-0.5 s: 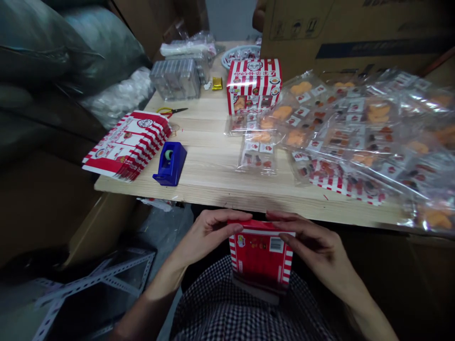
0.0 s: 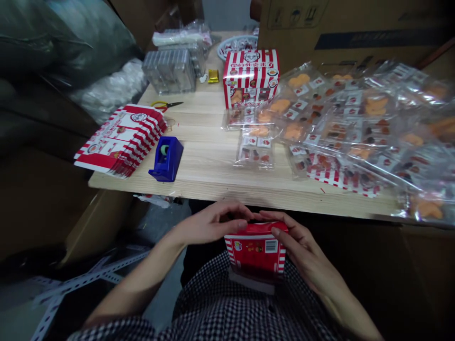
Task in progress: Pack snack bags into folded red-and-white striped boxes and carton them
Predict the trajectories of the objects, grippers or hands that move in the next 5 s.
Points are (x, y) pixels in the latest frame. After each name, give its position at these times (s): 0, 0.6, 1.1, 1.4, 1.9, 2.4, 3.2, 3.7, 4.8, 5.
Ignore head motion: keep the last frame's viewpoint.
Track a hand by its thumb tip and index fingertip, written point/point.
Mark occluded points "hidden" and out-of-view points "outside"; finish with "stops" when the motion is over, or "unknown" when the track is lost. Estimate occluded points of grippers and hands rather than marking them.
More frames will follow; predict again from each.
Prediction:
red-and-white striped box: (256, 249) (253, 250) (247, 250) (245, 250) (249, 241) (249, 257) (245, 239) (239, 256) (236, 251) (238, 247)
left hand: (251, 228)/(258, 222) (263, 225)/(265, 229) (256, 231)/(261, 232) (254, 217)/(257, 235) (234, 205)/(242, 188) (236, 209)/(244, 207) (225, 203)/(233, 192) (225, 211)/(229, 205) (156, 158)/(156, 163) (145, 163)/(149, 166)
right hand: (273, 227)/(263, 214) (272, 232)/(270, 208) (266, 240)/(263, 214) (266, 235)/(259, 225) (268, 201)/(260, 198) (264, 212)/(261, 212) (261, 208)/(259, 200) (256, 214)/(249, 210) (255, 217)/(248, 208) (263, 212)/(257, 201)

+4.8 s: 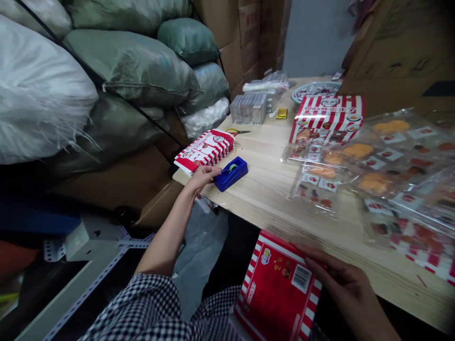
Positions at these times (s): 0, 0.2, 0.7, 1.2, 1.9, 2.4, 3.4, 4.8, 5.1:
red-and-white striped box: (277, 289) (280, 286) (282, 273) (273, 245) (288, 269) (321, 242) (335, 228) (306, 246) (305, 241)
clear snack bag: (317, 186) (317, 186) (317, 186) (317, 186) (317, 186) (317, 186) (272, 164) (238, 219) (240, 216)
left hand: (225, 171)/(222, 175) (218, 173)/(218, 176) (215, 184)/(212, 186) (275, 247)/(253, 213) (283, 249)/(274, 224) (300, 177)/(298, 162) (251, 161)/(256, 160) (224, 203)/(226, 196) (226, 202)/(226, 195)
right hand: (308, 263)/(299, 248) (320, 262)/(312, 245) (337, 262)/(336, 243) (292, 279)/(282, 261) (310, 278)/(299, 266) (384, 245)/(385, 243) (406, 254)/(411, 252) (300, 267)/(284, 218) (298, 264)/(284, 216)

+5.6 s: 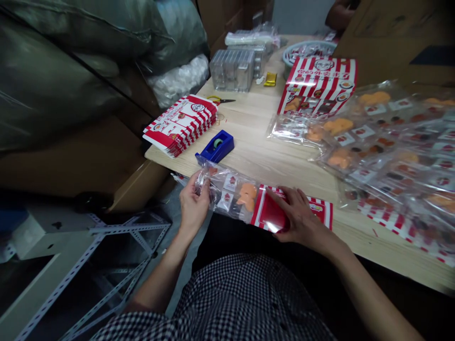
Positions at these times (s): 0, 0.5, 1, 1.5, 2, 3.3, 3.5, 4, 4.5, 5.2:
red-and-white striped box: (290, 212) (284, 212) (281, 215) (286, 230) (282, 245) (274, 254) (274, 253) (276, 256) (271, 255) (271, 270)
clear snack bag: (227, 191) (239, 200) (250, 194) (288, 198) (285, 226) (277, 226) (276, 226) (279, 229) hidden hidden
left hand: (210, 180)/(208, 170) (236, 197)/(229, 181) (255, 205)/(261, 195) (274, 222)/(275, 207) (274, 218)/(281, 214) (264, 222)/(261, 216) (265, 222)/(262, 215) (267, 224)/(269, 217) (260, 217)/(270, 213) (268, 221)/(272, 223)
right hand: (277, 227)/(269, 190) (272, 231)/(265, 192) (265, 231)/(270, 190) (305, 243)/(353, 215) (311, 228)/(304, 223) (319, 231)/(298, 215) (308, 230)/(295, 214) (303, 234)/(303, 228) (292, 233)/(287, 222) (295, 233)/(289, 233)

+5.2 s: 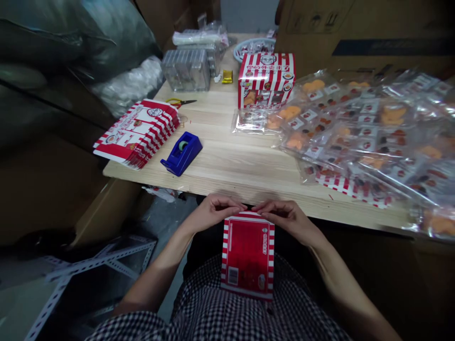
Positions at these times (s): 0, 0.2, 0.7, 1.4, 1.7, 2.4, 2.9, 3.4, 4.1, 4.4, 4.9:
left hand: (239, 210)/(245, 211) (242, 212)/(249, 207) (242, 210)/(248, 209) (243, 213)/(242, 214) (241, 217)/(243, 218) (247, 214)/(254, 211) (246, 215)/(246, 214) (235, 227)/(242, 211) (226, 219)/(241, 215) (226, 221)/(242, 214) (226, 226)/(236, 218)
right hand: (264, 215)/(260, 216) (261, 215)/(255, 207) (258, 212)/(255, 211) (255, 214)/(250, 212) (262, 216)/(250, 211) (268, 216)/(254, 207) (258, 223)/(250, 206) (265, 226)/(254, 211) (261, 230)/(250, 215) (266, 229)/(254, 219) (258, 227)/(249, 220)

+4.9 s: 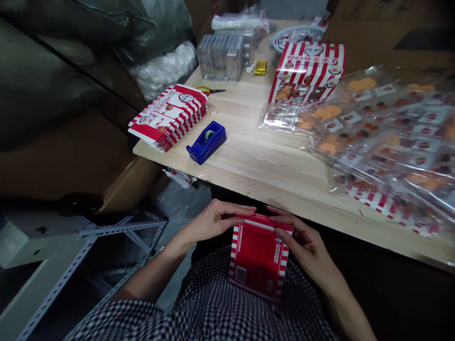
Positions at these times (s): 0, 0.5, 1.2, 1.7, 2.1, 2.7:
red-and-white striped box: (259, 256) (279, 236) (273, 243) (268, 225) (270, 216) (277, 234)
left hand: (246, 221)/(258, 214) (193, 152)/(190, 146) (189, 148)/(190, 150) (204, 170)/(206, 171) (261, 218)/(241, 189) (263, 220)/(261, 199)
right hand: (280, 228)/(270, 219) (300, 216)/(293, 206) (293, 225)/(286, 215) (295, 223)/(290, 212) (281, 236)/(276, 225) (288, 232)/(281, 222)

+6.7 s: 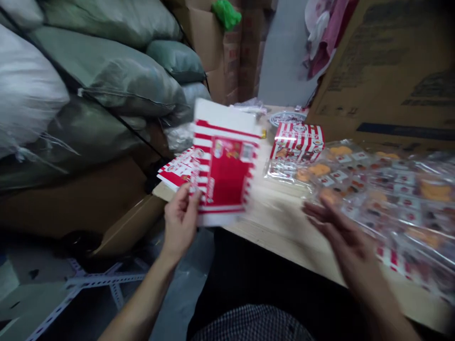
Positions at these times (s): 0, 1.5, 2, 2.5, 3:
red-and-white striped box: (223, 166) (295, 271) (297, 278) (296, 276) (295, 298)
left hand: (201, 194)/(203, 185) (289, 261)/(284, 241) (283, 262)/(281, 247) (276, 242)/(272, 226) (274, 245)/(276, 240)

